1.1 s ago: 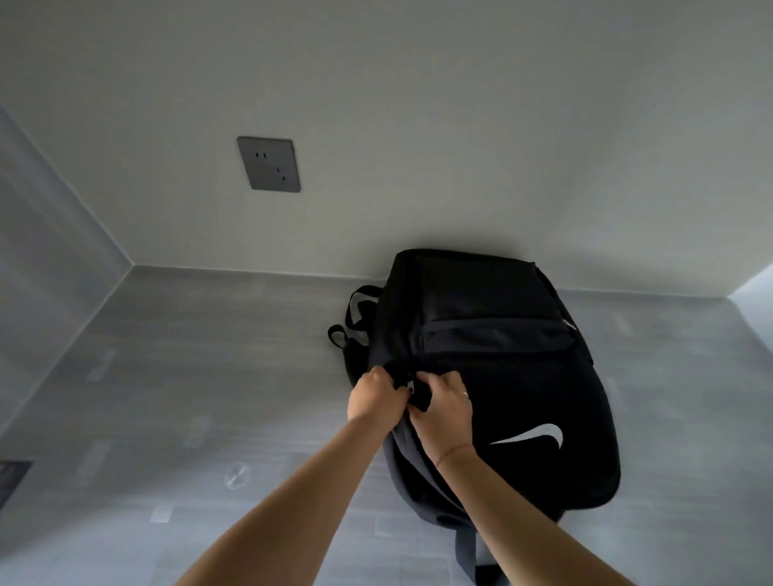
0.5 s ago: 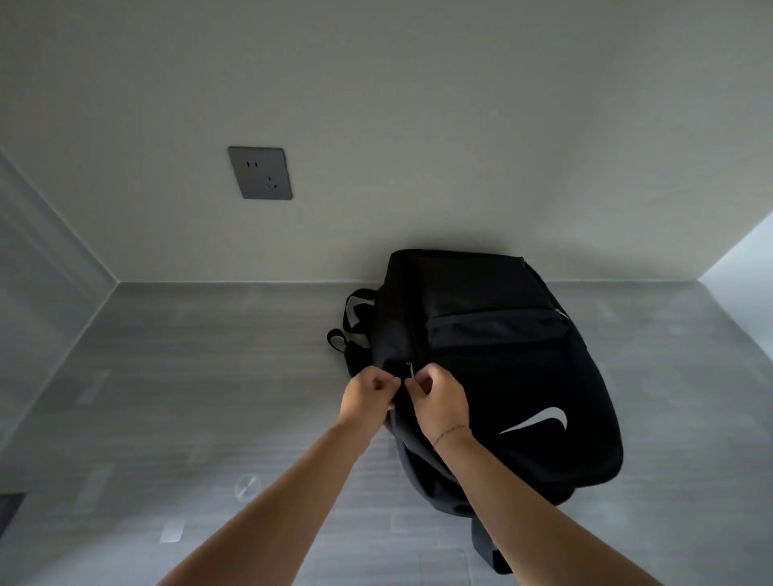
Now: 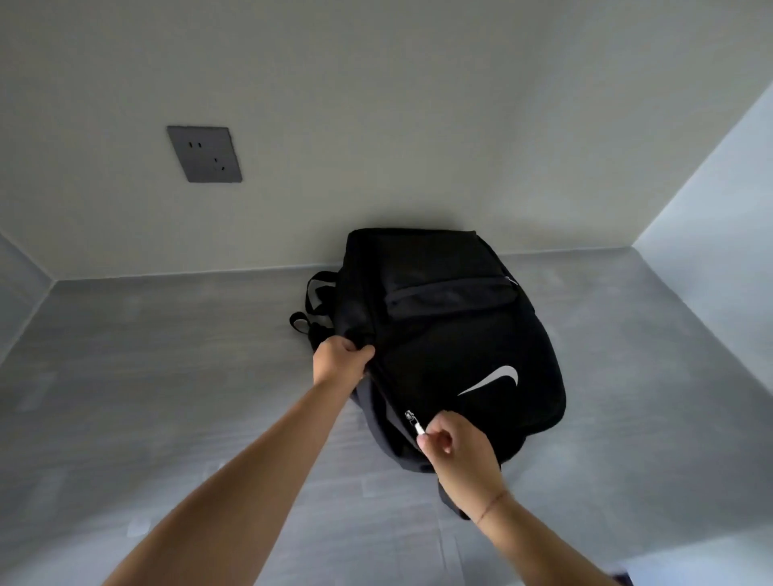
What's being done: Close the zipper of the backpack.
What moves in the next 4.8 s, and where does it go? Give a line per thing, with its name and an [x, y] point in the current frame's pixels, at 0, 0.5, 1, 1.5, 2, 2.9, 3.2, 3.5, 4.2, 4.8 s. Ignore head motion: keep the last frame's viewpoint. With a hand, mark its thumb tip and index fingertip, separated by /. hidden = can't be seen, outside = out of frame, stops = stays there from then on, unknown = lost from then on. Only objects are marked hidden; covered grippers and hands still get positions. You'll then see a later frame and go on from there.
black Nike backpack: [444, 342] [455, 349] [464, 346] [477, 344] [486, 340] [469, 335] [460, 335] [446, 336] [472, 319] [463, 302]
left hand: [371, 348]/[360, 364] [438, 427]/[439, 420] [456, 426]/[449, 393] [529, 422]/[513, 414] [528, 412]/[515, 412] [564, 378]/[556, 375] [564, 377]/[552, 375] [482, 381]/[455, 355] [441, 342]/[428, 361] [411, 136]/[406, 168]
right hand: [423, 432]/[435, 448] [471, 435]/[482, 449] [562, 424]/[574, 434] [546, 417]/[551, 418] [582, 371]/[585, 375] [553, 313]/[554, 318] [535, 308]/[539, 311] [534, 323]/[533, 341] [535, 334]/[543, 340] [516, 341]/[580, 174]

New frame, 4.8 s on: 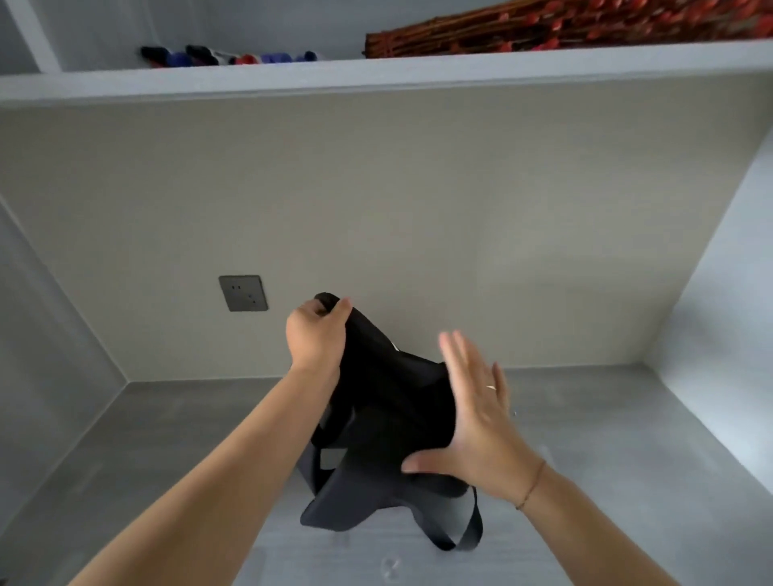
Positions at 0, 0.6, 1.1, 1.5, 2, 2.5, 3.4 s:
black Nike backpack: [386, 423] [378, 416] [398, 379] [407, 366] [401, 369] [391, 376] [379, 353]
left hand: [347, 298]/[343, 319] [394, 402]/[323, 367] [445, 398]/[370, 353] [448, 362]/[388, 322] [386, 353]/[370, 331] [370, 368]/[349, 333] [329, 303]/[322, 291]
right hand: [395, 461]/[446, 331] [417, 363]/[426, 360] [445, 329]/[447, 322] [454, 377]/[467, 348] [401, 362]/[427, 393] [413, 386]/[405, 364] [434, 309]/[435, 314]

